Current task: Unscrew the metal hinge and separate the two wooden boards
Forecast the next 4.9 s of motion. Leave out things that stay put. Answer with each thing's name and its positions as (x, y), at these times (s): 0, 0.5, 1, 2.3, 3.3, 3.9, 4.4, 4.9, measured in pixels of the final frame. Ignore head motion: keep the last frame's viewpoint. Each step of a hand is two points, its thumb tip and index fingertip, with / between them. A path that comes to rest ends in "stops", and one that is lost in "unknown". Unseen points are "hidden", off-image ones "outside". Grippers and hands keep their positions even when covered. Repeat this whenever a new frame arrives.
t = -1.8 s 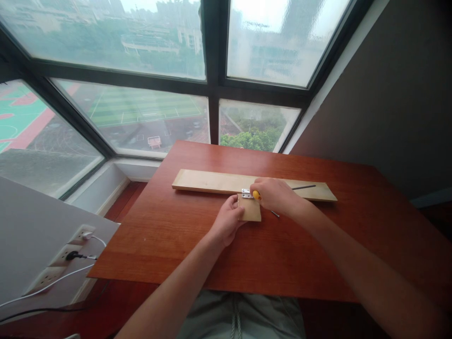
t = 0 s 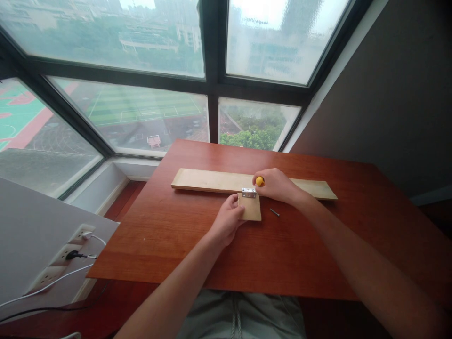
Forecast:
yellow and black screwdriver: (260, 182) (283, 198) (287, 206) (297, 201) (302, 189) (322, 161) (306, 164) (303, 165)
small square wooden board: (249, 207) (249, 208) (249, 208) (238, 209) (230, 210) stops
small metal screw: hidden (274, 202) (279, 211) stops
left hand: (249, 210)/(246, 196) (248, 209)/(246, 195) (248, 209)/(246, 195) (239, 205)/(235, 195) (221, 202)/(226, 199) (232, 193)/(232, 176) (235, 195)/(236, 174) (241, 211)/(244, 181)
right hand: (258, 187)/(255, 187) (278, 202)/(279, 205) (284, 212)/(282, 213) (288, 203)/(285, 203) (292, 189)/(287, 189) (296, 148)/(296, 150) (283, 151)/(283, 151) (281, 154)/(280, 154)

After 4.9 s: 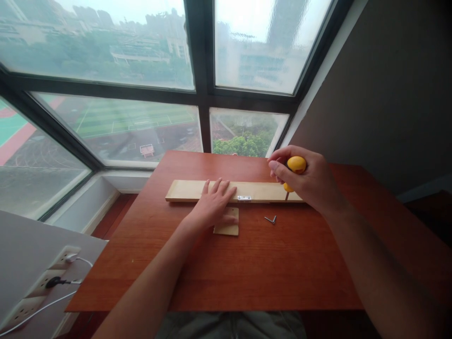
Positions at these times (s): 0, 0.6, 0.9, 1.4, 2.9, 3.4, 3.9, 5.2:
yellow and black screwdriver: (292, 175) (270, 170) (257, 172) (254, 172) (250, 163) (253, 164) (252, 164) (249, 163)
left hand: (236, 222)/(238, 190) (241, 214)/(236, 190) (231, 199)/(226, 182) (232, 201)/(226, 184) stops
right hand: (270, 165)/(270, 164) (255, 149)/(257, 150) (251, 146)/(254, 150) (249, 147)/(251, 150) (242, 146)/(252, 148) (248, 151)/(251, 147) (248, 153)/(244, 147) (250, 156)/(244, 151)

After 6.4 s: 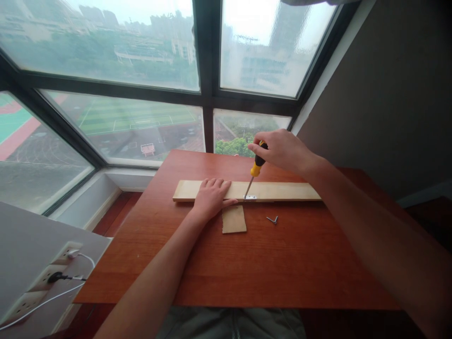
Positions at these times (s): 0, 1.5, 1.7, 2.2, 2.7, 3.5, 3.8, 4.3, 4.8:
yellow and black screwdriver: (257, 165) (257, 164) (254, 164) (258, 164) (256, 164) (258, 165) (255, 164) (273, 165) (275, 167)
right hand: (251, 146)/(257, 152) (253, 149)/(253, 148) (254, 155)/(249, 149) (254, 153)/(254, 147) (250, 147)/(256, 149) (254, 148)/(251, 145) (253, 152)/(251, 147) (281, 152)/(273, 147) (283, 156)/(274, 151)

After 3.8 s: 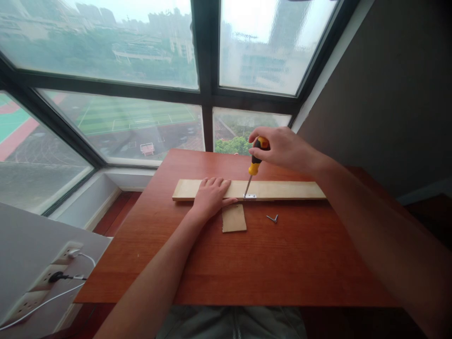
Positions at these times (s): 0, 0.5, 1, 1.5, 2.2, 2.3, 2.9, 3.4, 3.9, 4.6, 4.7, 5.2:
yellow and black screwdriver: (255, 163) (273, 163) (275, 165) (274, 168) (275, 167) (275, 169) (276, 169) (276, 169) (272, 168) (265, 165) (268, 166) (268, 167)
right hand: (253, 151)/(250, 145) (280, 150)/(273, 145) (282, 154)/(274, 150) (276, 157)/(278, 149) (275, 153)/(280, 155) (273, 156)/(279, 158) (274, 155)/(281, 157) (274, 154)/(281, 156) (274, 153)/(267, 151) (269, 155)/(264, 145) (266, 151)/(271, 149) (266, 152)/(269, 154)

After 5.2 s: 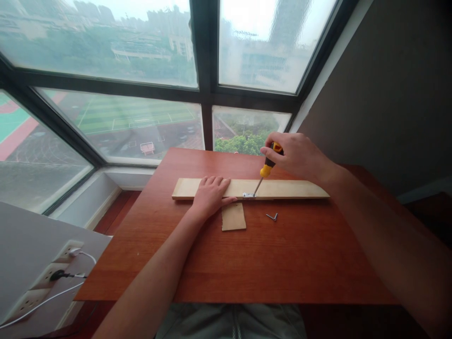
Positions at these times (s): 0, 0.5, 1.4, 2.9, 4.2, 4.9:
right hand: (265, 150)/(268, 152) (265, 147)/(276, 151) (267, 150)/(272, 147) (264, 151)/(273, 153) (270, 158)/(261, 148) (266, 153)/(263, 151)

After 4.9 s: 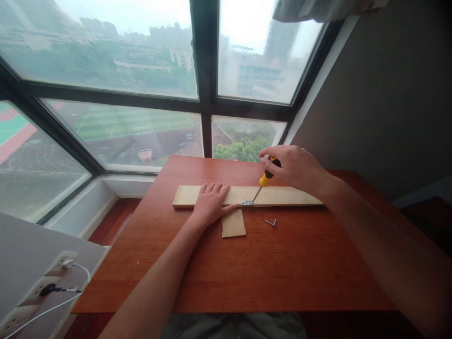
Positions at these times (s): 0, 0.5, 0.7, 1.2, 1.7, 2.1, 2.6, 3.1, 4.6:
right hand: (264, 161)/(262, 159) (266, 162)/(262, 160) (266, 168)/(259, 164) (266, 170)/(258, 160) (263, 167)/(259, 159) (265, 168)/(262, 163) (263, 163)/(265, 163) (264, 163)/(266, 165) (270, 174)/(262, 160)

